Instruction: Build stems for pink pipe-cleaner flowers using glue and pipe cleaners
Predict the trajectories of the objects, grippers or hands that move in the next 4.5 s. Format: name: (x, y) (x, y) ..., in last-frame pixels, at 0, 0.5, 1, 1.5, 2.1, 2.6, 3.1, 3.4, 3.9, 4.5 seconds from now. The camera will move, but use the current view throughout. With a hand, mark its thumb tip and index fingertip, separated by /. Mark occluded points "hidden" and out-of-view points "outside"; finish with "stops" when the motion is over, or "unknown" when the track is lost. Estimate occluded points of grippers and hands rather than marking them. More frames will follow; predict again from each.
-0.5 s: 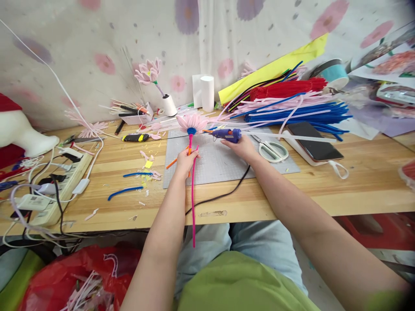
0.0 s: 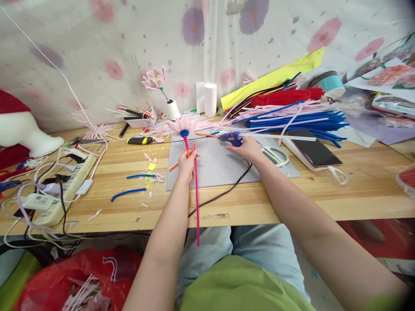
magenta pipe cleaner: (197, 197) (201, 196) (239, 171) (238, 173) (204, 146) (238, 150) (237, 152) (237, 153) (250, 165) (250, 166)
left hand: (197, 150)/(198, 152) (196, 148)/(195, 150) (191, 149)/(197, 151) (187, 147)/(192, 146) (192, 148)/(193, 149) (191, 148)/(193, 150) (192, 150)/(193, 152) (192, 153)/(191, 153) (192, 154)/(193, 153) (191, 146)/(196, 153)
right hand: (227, 147)/(236, 143) (194, 162)/(197, 157) (211, 143)/(213, 146) (211, 147)/(209, 152) (206, 144)/(207, 151) (204, 145)/(205, 148) (203, 150)/(204, 150) (205, 149)/(205, 152) stops

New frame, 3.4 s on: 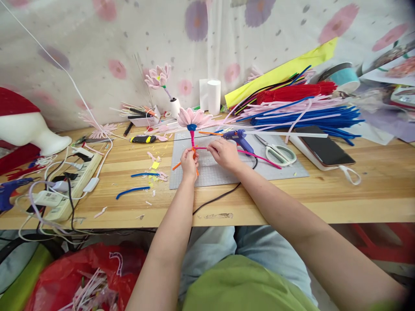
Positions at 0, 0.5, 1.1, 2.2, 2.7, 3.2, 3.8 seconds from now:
magenta pipe cleaner: (241, 151) (255, 164) (255, 165) (195, 145) (210, 153) (175, 156) (222, 86)
right hand: (208, 148)/(208, 150) (206, 145)/(209, 153) (206, 145)/(209, 153) (193, 147)/(195, 151) (198, 136)/(196, 138) (180, 151)/(174, 146) (193, 131)/(191, 129)

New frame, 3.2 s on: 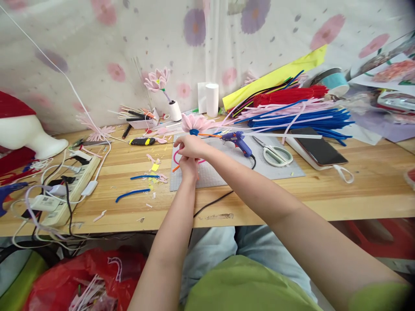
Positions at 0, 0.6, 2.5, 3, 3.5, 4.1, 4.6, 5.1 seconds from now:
pink pipe-cleaner flower with blue base: (194, 132) (190, 131) (194, 132) (185, 133) (181, 126) (187, 126) (195, 128) (199, 125)
magenta pipe cleaner: (175, 158) (221, 89) (157, 164) (227, 107) (234, 138) (246, 136) (245, 137) (249, 133)
orange pipe cleaner: (176, 168) (177, 167) hidden (176, 168) (175, 169) (177, 167) (179, 166) (184, 161)
right hand: (180, 153)/(174, 148) (194, 132)/(191, 131) (196, 148)/(191, 138) (200, 141)/(197, 145) (201, 151)/(199, 155) (200, 146)/(202, 148) (203, 149)/(206, 153) (199, 151)/(200, 150)

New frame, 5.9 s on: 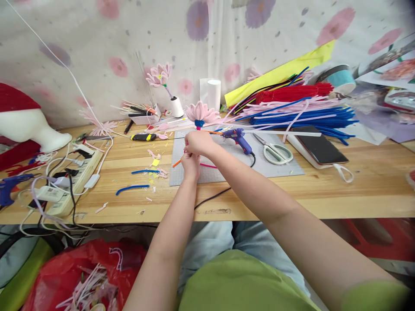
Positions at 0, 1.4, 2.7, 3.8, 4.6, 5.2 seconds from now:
pink pipe-cleaner flower with blue base: (199, 124) (175, 118) (176, 130) (197, 121) (177, 128) (185, 115)
magenta pipe cleaner: (206, 165) (215, 135) (219, 130) (183, 151) (229, 130) (183, 151)
left hand: (198, 150)/(194, 156) (187, 148)/(184, 139) (186, 149)/(185, 148) (192, 147)/(192, 150) (186, 148)/(183, 145) (189, 146)/(187, 139)
right hand: (184, 150)/(188, 147) (183, 150)/(191, 153) (197, 140)/(191, 144) (186, 151)/(178, 145) (198, 138)/(194, 140) (194, 150)/(196, 156)

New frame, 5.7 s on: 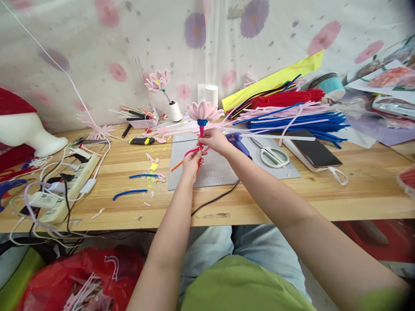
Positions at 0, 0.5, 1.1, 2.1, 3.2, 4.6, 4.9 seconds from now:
pink pipe-cleaner flower with blue base: (202, 124) (199, 126) (190, 128) (176, 119) (191, 127) hidden hidden
magenta pipe cleaner: (189, 152) (187, 154) (206, 147) (211, 142) (218, 126) (180, 159) (183, 128)
orange pipe cleaner: (178, 165) (177, 166) (129, 177) (96, 218) stops
left hand: (203, 150)/(203, 150) (199, 152)/(200, 153) (193, 151)/(195, 152) (186, 150)/(185, 143) (192, 150)/(194, 152) unknown
right hand: (197, 140)/(198, 141) (193, 142)/(195, 140) (183, 142)/(179, 141) (189, 150)/(189, 156) (194, 134)/(196, 140) (185, 157)/(177, 149) (187, 133)/(188, 141)

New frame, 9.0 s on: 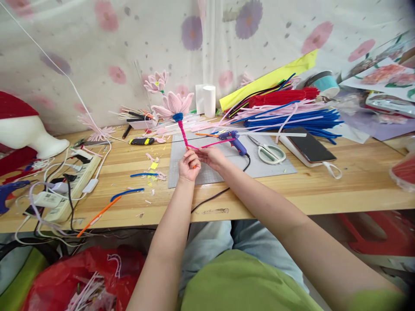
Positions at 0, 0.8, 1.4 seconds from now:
pink pipe-cleaner flower with blue base: (178, 117) (199, 118) (202, 119)
magenta pipe cleaner: (214, 143) (209, 155) (196, 150)
left hand: (187, 151)/(188, 150) (197, 153)/(197, 145) (203, 149)/(205, 149)
right hand: (199, 150)/(197, 150) (201, 140)/(200, 142) (199, 138)/(202, 136)

